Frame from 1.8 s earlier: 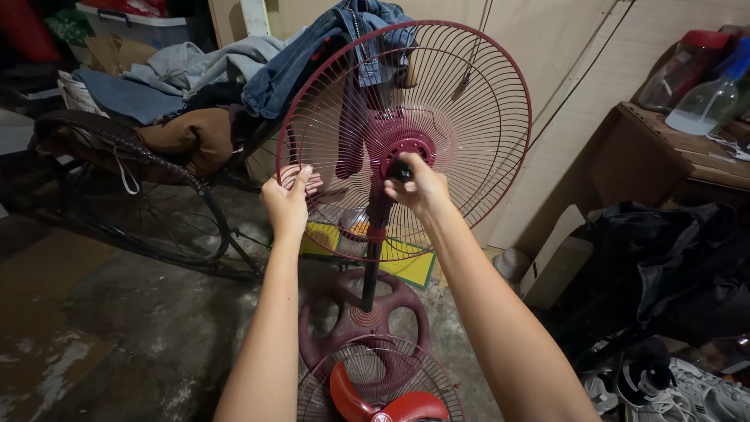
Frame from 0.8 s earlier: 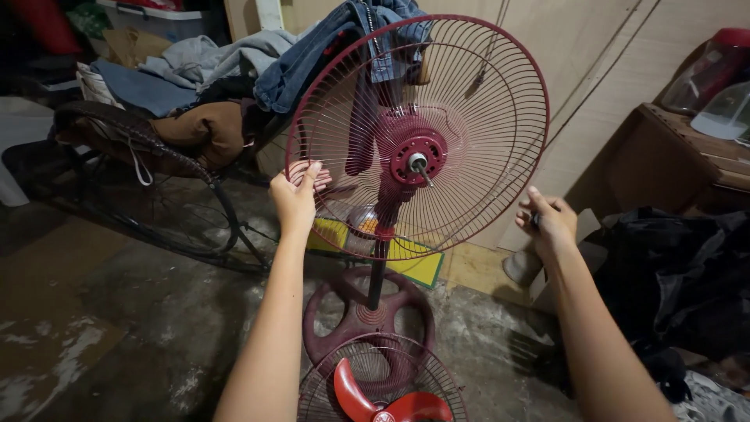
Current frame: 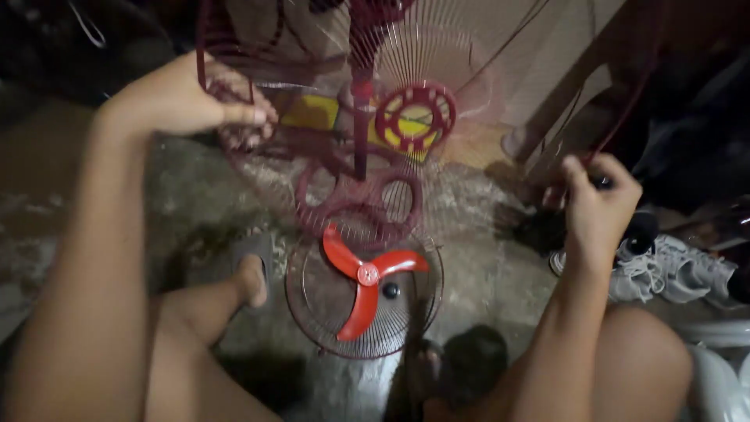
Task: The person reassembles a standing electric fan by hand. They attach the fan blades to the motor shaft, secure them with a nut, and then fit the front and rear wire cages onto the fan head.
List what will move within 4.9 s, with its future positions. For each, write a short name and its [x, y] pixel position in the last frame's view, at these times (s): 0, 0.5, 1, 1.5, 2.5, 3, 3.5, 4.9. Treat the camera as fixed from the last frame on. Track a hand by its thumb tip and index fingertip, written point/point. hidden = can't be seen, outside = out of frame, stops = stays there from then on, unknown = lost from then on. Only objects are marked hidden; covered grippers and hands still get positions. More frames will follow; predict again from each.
maroon rear wire fan cage with open hub: [416, 118] [378, 272] [379, 280] [375, 279] [375, 283] [373, 281] [378, 268] outside
black plastic ring nut: [601, 183] [468, 271] [422, 279] [421, 285] [470, 269] [469, 283] [472, 255] [559, 23]
left hand: [253, 121]/[260, 118] [304, 287]/[300, 288] [310, 294]/[309, 294] [310, 293]/[308, 292] [312, 294]/[307, 289] [310, 294]/[307, 291] [315, 266]/[305, 277] outside
right hand: [562, 165]/[564, 175] [463, 267]/[461, 271] [418, 288]/[429, 265] [413, 293]/[421, 278] [469, 246]/[476, 261] [464, 271]/[466, 269] [459, 258]/[466, 261] [530, 26]/[569, 2]

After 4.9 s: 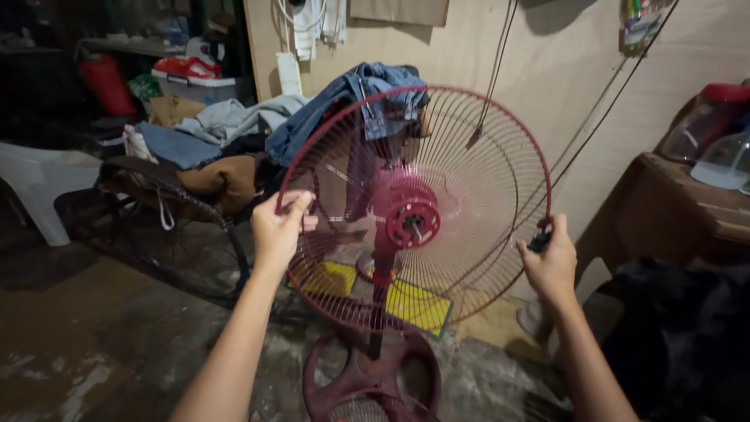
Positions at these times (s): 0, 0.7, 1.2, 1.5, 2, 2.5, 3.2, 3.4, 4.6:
black plastic ring nut: [540, 241] [525, 224] [527, 220] [521, 222] [521, 223] [522, 226] [502, 211] [427, 235] [415, 216]
left hand: [306, 197]/[308, 196] [315, 187]/[316, 190] [312, 190]/[311, 194] [313, 188]/[310, 189] [322, 190]/[317, 164] [402, 233]/[408, 195] [408, 238]/[412, 196] stops
right hand: [516, 242]/[544, 228] [509, 222]/[530, 202] [509, 215]/[532, 188] [506, 219]/[528, 196] [509, 217]/[531, 205] [510, 219]/[534, 201] [496, 226]/[502, 203] [424, 253]/[431, 216] [409, 231]/[422, 201]

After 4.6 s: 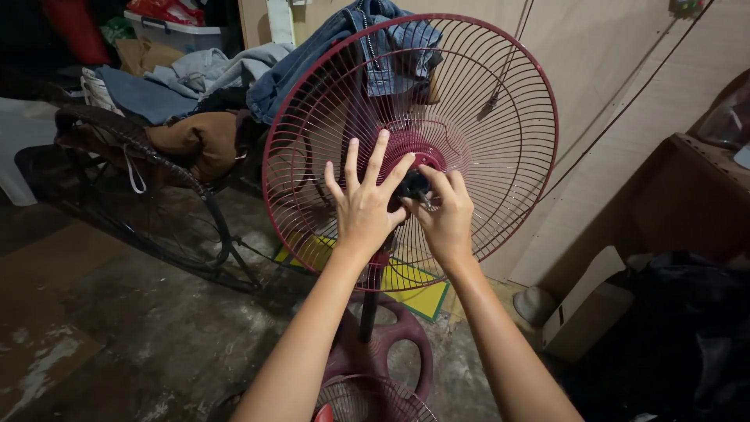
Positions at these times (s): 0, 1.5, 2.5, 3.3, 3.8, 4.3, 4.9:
right hand: [406, 202]/[423, 167] [405, 203]/[422, 168] [408, 206]/[437, 170] [404, 203]/[432, 183] [409, 205]/[418, 167] [409, 203]/[426, 170] [414, 206]/[419, 169]

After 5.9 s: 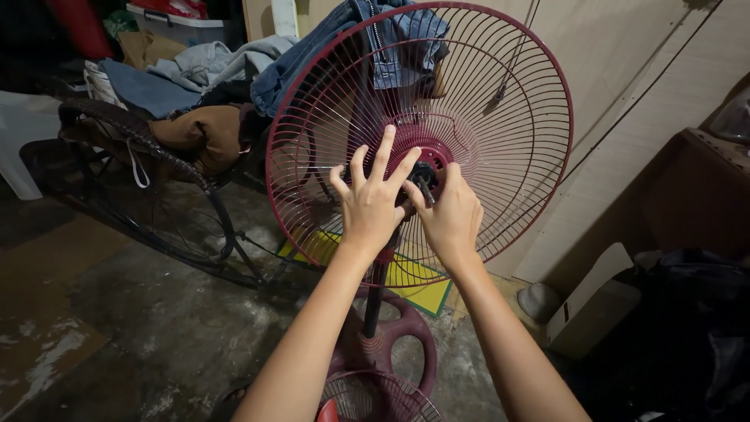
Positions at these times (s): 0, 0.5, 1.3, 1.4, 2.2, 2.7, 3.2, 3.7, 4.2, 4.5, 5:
maroon rear wire fan cage with open hub: [421, 164] [423, 165] [424, 170] [422, 169] hidden hidden [436, 182] stops
black plastic ring nut: [422, 177] [423, 178] [426, 183] [424, 182] hidden hidden hidden [435, 195] stops
red three-blade fan propeller: [328, 411] [328, 411] [328, 411] [328, 411] [328, 411] outside outside outside [501, 305] [491, 263] [509, 263]
right hand: [407, 187]/[441, 181] [416, 198]/[415, 163] [405, 184]/[431, 171] [406, 182]/[433, 173] [445, 382]/[443, 374] outside outside [475, 408]/[503, 357] [457, 271]/[495, 239] [449, 261]/[486, 235] [475, 244]/[475, 246]

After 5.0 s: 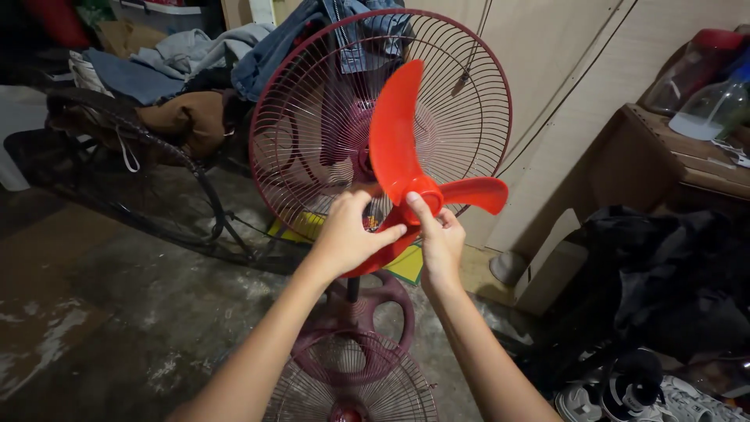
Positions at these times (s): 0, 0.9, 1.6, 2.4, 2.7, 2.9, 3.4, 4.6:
red three-blade fan propeller: [420, 200] [387, 211] [409, 200] [394, 178] [392, 177] [393, 176] [399, 161] [399, 161]
left hand: [401, 225]/[383, 194] [378, 213]/[373, 202] [344, 166]/[332, 147] [285, 215]/[295, 191] [285, 214]/[295, 192] [283, 213]/[291, 192] [284, 289]/[278, 263] [312, 305]/[311, 284]
right hand: [415, 200]/[419, 204] [390, 237]/[413, 190] [393, 213]/[430, 195] [376, 196]/[413, 174] [371, 190]/[409, 172] [370, 188]/[407, 173] [411, 272]/[414, 265] [413, 288]/[415, 276]

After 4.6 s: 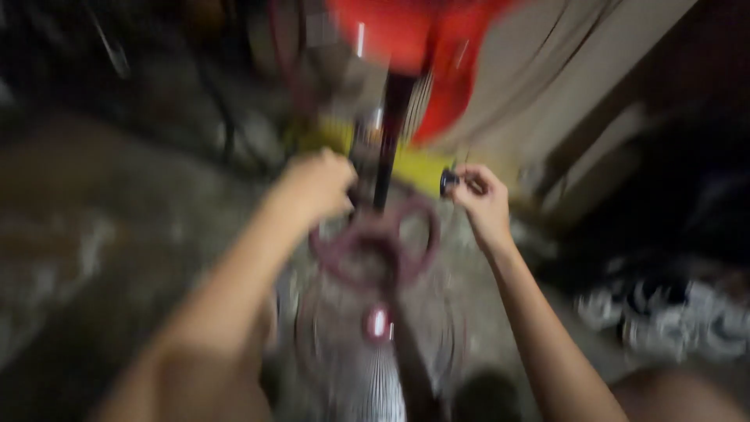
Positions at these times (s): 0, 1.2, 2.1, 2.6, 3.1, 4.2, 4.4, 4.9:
red three-blade fan propeller: [439, 23] [439, 23] [439, 23] [439, 23] [448, 34] stops
black round blade cap: [449, 183] [480, 73] [474, 83] [465, 59] [457, 47] stops
left hand: [347, 207]/[345, 186] [461, 79]/[469, 64] [457, 90]/[460, 83] [401, 64]/[379, 43] [384, 39]/outside [390, 65]/outside stops
right hand: [451, 191]/[453, 178] [479, 95]/[500, 67] [467, 96]/[488, 76] [456, 70]/[476, 54] [449, 63]/[469, 35] [443, 72]/[455, 38] [444, 72]/[451, 40] [446, 54]/[463, 62]

